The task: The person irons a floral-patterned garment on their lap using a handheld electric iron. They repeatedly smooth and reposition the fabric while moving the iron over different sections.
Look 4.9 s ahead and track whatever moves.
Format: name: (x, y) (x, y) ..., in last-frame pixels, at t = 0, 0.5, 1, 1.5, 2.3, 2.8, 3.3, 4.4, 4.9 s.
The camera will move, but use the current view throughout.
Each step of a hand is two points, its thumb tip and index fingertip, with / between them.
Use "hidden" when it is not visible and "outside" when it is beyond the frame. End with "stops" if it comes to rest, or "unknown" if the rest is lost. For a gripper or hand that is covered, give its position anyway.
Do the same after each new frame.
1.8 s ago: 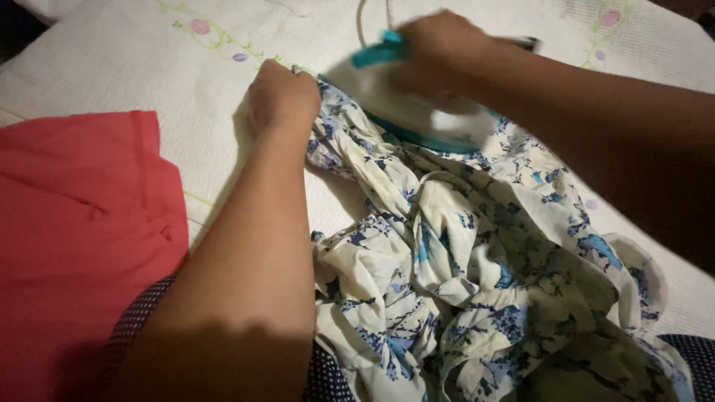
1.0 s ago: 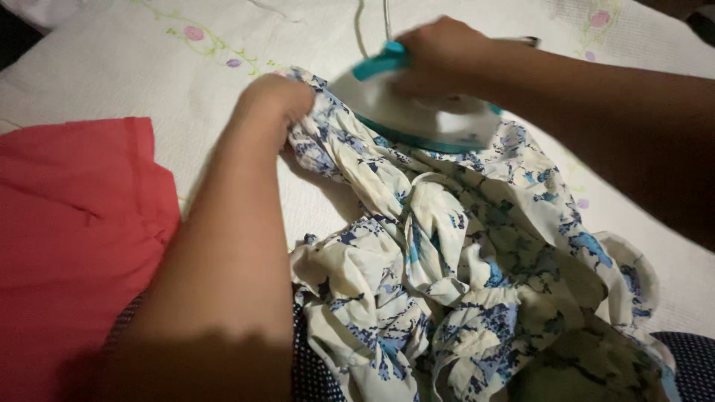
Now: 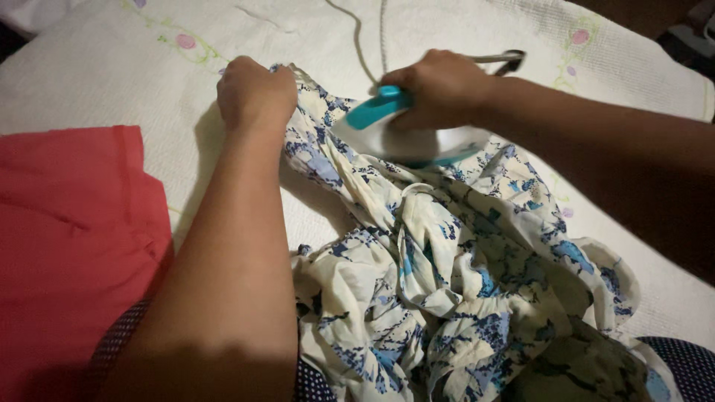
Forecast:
white and teal electric iron: (413, 128) (438, 117) (373, 106) (406, 112) (397, 113) (465, 105) (553, 85) (569, 120) (599, 96)
white and blue floral garment: (441, 268) (446, 265) (445, 271) (446, 267) (444, 277) (449, 270) (447, 271) (449, 272) (461, 273)
left hand: (279, 70)/(260, 80) (272, 71)/(259, 76) (269, 78)/(251, 78) (272, 81)/(257, 80) (284, 95)/(260, 95) (328, 118)/(311, 110) (297, 102)/(259, 91) (456, 137)/(458, 135) (541, 145)/(546, 124)
right hand: (392, 125)/(377, 93) (423, 108)/(422, 81) (354, 90)/(352, 61) (388, 96)/(389, 71) (387, 97)/(385, 67) (450, 90)/(453, 61) (536, 71)/(545, 32) (555, 101)/(564, 64) (586, 72)/(607, 39)

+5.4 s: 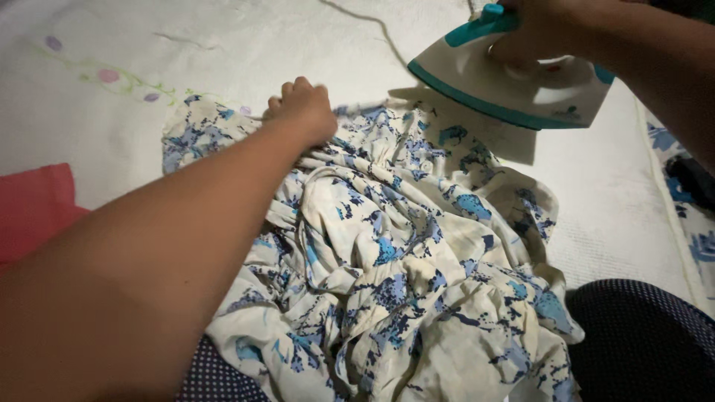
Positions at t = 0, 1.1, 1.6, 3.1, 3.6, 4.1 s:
white and teal electric iron: (512, 76) (517, 79) (517, 79) (365, 118) (375, 119) (390, 132)
white and blue floral garment: (385, 251) (399, 261) (389, 258) stops
left hand: (327, 115)/(315, 98) (432, 152)/(406, 153) (377, 108)/(369, 66) (238, 88)/(204, 78) (222, 97)/(209, 108) (189, 88)/(200, 94)
right hand: (502, 58)/(505, 31) (502, 60)/(510, 29) (511, 62)/(514, 35) (340, 100)/(344, 96) (353, 110)/(356, 88) (369, 122)/(367, 91)

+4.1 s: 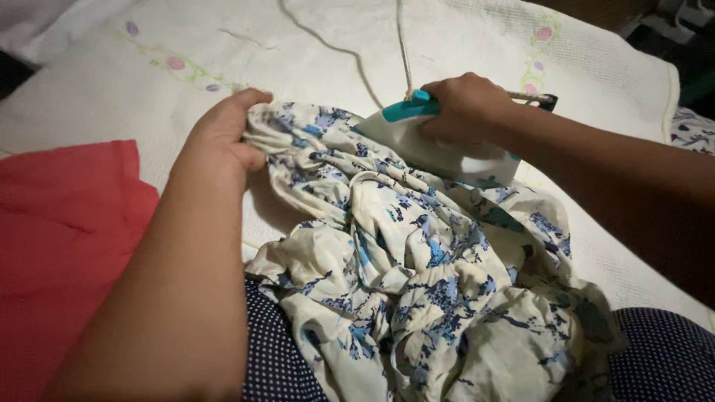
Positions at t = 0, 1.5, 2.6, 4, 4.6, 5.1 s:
white and teal electric iron: (441, 143) (392, 125) (395, 126) (395, 122) (376, 124) (467, 138)
white and blue floral garment: (425, 262) (430, 259) (429, 255) (427, 260) (415, 266) (418, 248)
left hand: (265, 86)/(272, 92) (261, 132)/(246, 127) (233, 94)/(214, 89) (281, 132)/(236, 123) (266, 114)/(255, 125) (330, 135)/(339, 146)
right hand: (424, 131)/(423, 104) (371, 112)/(369, 87) (378, 118)/(378, 96) (383, 109)/(384, 98) (364, 114)/(360, 90) (447, 140)/(445, 125)

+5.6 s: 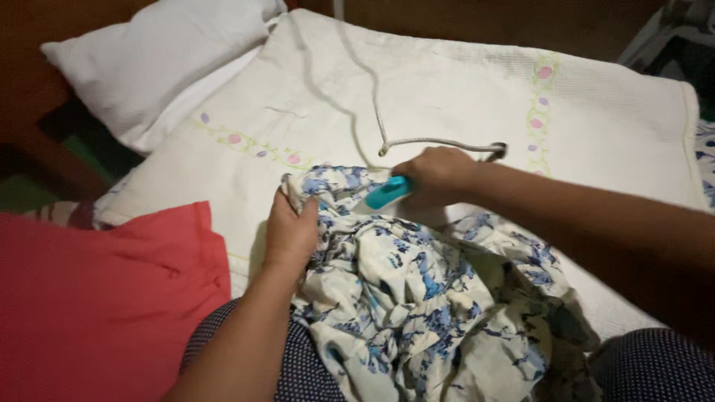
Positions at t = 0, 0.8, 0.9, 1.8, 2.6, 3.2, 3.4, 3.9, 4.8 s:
white and teal electric iron: (416, 199) (446, 192) (444, 195) (408, 206) (391, 200) (408, 214) (366, 212) (386, 204) (355, 190)
white and blue floral garment: (425, 293) (420, 285) (416, 286) (424, 296) (409, 292) (416, 294) (400, 302) (406, 294) (394, 291)
left hand: (314, 199)/(300, 186) (306, 211)/(279, 205) (300, 211)/(274, 204) (288, 205)/(269, 195) (262, 194)/(265, 190) (251, 195)/(258, 186) (260, 194)/(255, 187) (268, 199)/(250, 181) (258, 200)/(249, 187)
right hand: (408, 210)/(402, 188) (427, 203)/(423, 184) (428, 208)/(425, 185) (387, 215)/(390, 192) (375, 206)/(375, 185) (392, 220)/(388, 204) (351, 220)/(348, 202) (370, 212)/(371, 190) (342, 182)/(344, 164)

